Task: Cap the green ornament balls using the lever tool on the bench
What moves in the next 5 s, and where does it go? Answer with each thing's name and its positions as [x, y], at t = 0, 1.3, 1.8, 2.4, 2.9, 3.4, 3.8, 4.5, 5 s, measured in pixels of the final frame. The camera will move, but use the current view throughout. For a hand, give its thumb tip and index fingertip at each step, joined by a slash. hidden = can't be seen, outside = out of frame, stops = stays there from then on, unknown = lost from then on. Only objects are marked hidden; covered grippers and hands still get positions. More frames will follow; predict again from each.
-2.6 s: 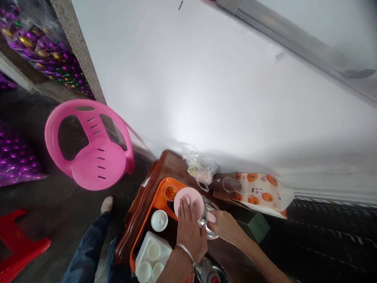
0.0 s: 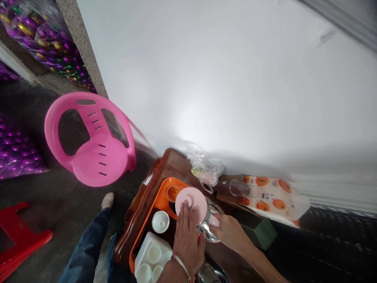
glass kettle with pink lid: [197, 211] [214, 208] [222, 214] [232, 221] [222, 217] [221, 221] [219, 218] stops
small glass cup of amber tea: [172, 193] [173, 194] [173, 193] [172, 192] [172, 192] [171, 192] [170, 190] [165, 190] [172, 225]
left hand: [203, 232]/[194, 208] [165, 200]/[173, 184] [166, 197]/[175, 183] [171, 197]/[175, 185] [172, 197]/[175, 185] [171, 196]/[172, 178] [168, 193]/[171, 183] [163, 193]/[169, 184] [169, 230]/[182, 216]
right hand: [210, 224]/[211, 230] [220, 230]/[222, 234] unknown

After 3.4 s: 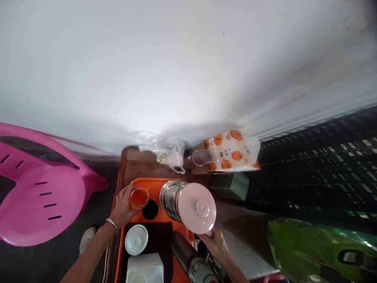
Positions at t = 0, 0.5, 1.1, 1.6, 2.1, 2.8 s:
small glass cup of amber tea: [139, 198] [138, 197] [126, 204] [109, 282] hidden hidden
left hand: [139, 204]/[133, 183] [136, 202]/[136, 189] [124, 208]/[127, 194] [110, 275]/[121, 244] unknown
right hand: [196, 228]/[200, 234] [240, 273]/[241, 255] unknown

